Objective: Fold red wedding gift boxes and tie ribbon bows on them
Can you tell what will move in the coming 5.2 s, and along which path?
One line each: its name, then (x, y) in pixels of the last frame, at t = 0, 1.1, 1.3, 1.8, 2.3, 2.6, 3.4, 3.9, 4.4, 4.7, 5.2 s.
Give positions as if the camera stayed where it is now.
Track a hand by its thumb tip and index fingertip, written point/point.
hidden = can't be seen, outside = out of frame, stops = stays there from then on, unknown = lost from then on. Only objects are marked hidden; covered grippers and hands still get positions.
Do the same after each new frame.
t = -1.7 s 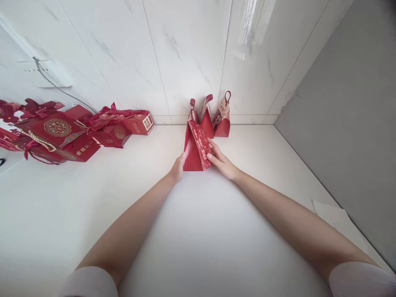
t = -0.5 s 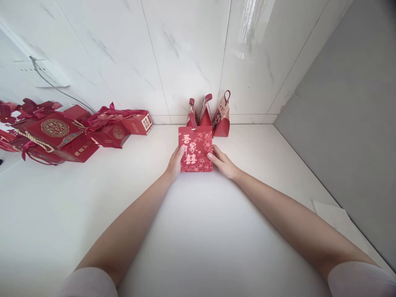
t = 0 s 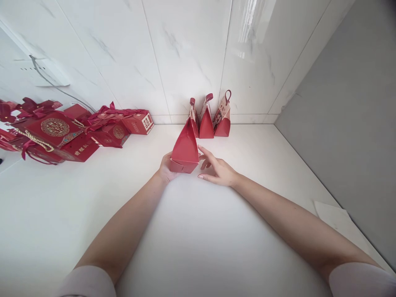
red floral gift box with Chinese characters: (186, 150) (192, 149) (190, 149) (189, 151) (190, 151) (190, 152) (191, 162) (192, 162) (194, 161) (192, 149) (202, 167)
left hand: (179, 147)/(189, 148) (181, 152)/(185, 151) (182, 152)/(187, 149) (181, 152)/(188, 150) (182, 152)/(189, 151) (180, 147)/(186, 146) (183, 148)/(185, 145) (183, 148)/(185, 146) (184, 151)/(184, 145) (184, 152)/(173, 133) (202, 170)/(199, 159)
right hand: (200, 178)/(200, 146) (202, 169)/(213, 135) (201, 170)/(207, 140) (200, 175)/(191, 158) (200, 174)/(190, 160) (202, 168)/(199, 158) (195, 176)/(194, 154) (196, 175)/(193, 156) (198, 173)/(191, 158) (197, 175)/(189, 169) (202, 160)/(188, 154)

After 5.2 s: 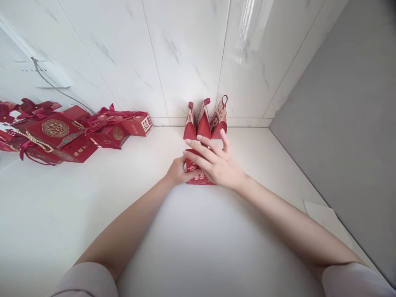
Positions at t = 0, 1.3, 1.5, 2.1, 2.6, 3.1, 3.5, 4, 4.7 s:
red floral gift box with Chinese characters: (199, 168) (208, 167) (208, 167) (209, 166) (208, 168) (206, 171) (204, 176) (201, 174) (200, 175)
left hand: (200, 171)/(197, 161) (202, 172)/(201, 163) (203, 173)/(202, 163) (205, 177)/(202, 165) (205, 178)/(202, 165) (204, 164)/(202, 158) (202, 160)/(203, 161) (198, 160)/(198, 162) (195, 161)/(200, 161)
right hand: (200, 162)/(186, 156) (234, 154)/(229, 156) (233, 155)/(235, 157) (225, 150)/(222, 147) (209, 149)/(209, 159) (212, 156)/(211, 162) (215, 165)/(208, 169) (213, 161)/(209, 161) (203, 162)/(203, 160)

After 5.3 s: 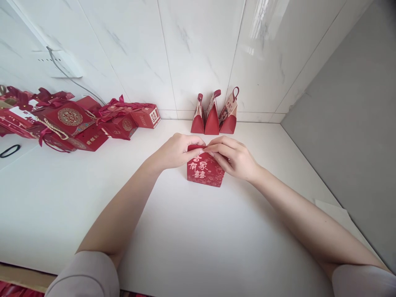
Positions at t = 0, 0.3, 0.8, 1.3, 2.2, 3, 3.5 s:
left hand: (202, 150)/(206, 152) (207, 156)/(208, 153) (203, 154)/(202, 159) (201, 157)/(203, 161) (200, 163)/(206, 160) (214, 161)/(196, 168) (205, 163)/(204, 160)
right hand: (214, 154)/(205, 153) (214, 157)/(212, 152) (211, 158)/(212, 156) (214, 160)/(210, 160) (218, 163)/(214, 155) (226, 162)/(228, 162) (221, 163)/(226, 168)

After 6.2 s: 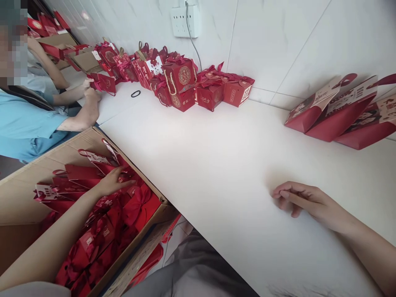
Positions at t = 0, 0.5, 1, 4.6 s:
right hand: (283, 191)/(275, 198) (283, 191)/(275, 198) (283, 191)/(275, 196) outside/(395, 95)

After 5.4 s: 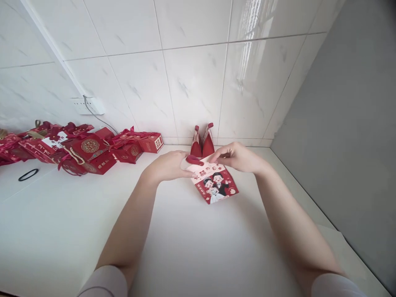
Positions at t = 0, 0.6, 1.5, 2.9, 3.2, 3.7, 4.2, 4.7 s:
gift box with cartoon wedding couple: (213, 179) (197, 184) (199, 185) stops
left hand: (198, 175)/(195, 159) (191, 174)/(178, 178) (192, 174)/(177, 172) (193, 171)/(181, 169) (193, 172)/(182, 171) (194, 172)/(182, 173) (199, 171)/(186, 166) (199, 172)/(185, 166)
right hand: (215, 161)/(211, 164) (202, 163)/(190, 163) (213, 171)/(212, 170) (202, 169)/(201, 167) (198, 169)/(201, 169) (201, 170)/(201, 170) (203, 168)/(201, 166) (203, 167)/(204, 169)

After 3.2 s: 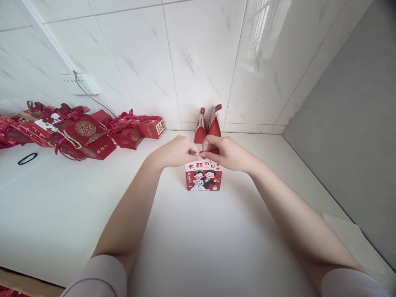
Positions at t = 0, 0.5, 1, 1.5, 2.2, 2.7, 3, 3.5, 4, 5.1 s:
left hand: (198, 158)/(185, 157) (199, 158)/(186, 159) (204, 157)/(190, 151) (204, 158)/(189, 152) (203, 164)/(188, 155) (201, 160)/(191, 164) (200, 160)/(186, 158) (201, 162)/(191, 165) (214, 160)/(206, 162) (209, 161)/(194, 162)
right hand: (205, 155)/(207, 155) (207, 156)/(207, 156) (209, 153)/(207, 152) (209, 153)/(211, 155) (210, 150)/(217, 159) (210, 156)/(211, 160) (208, 156)/(211, 159) (212, 158)/(212, 160) (222, 161)/(223, 159) (229, 164)/(227, 160)

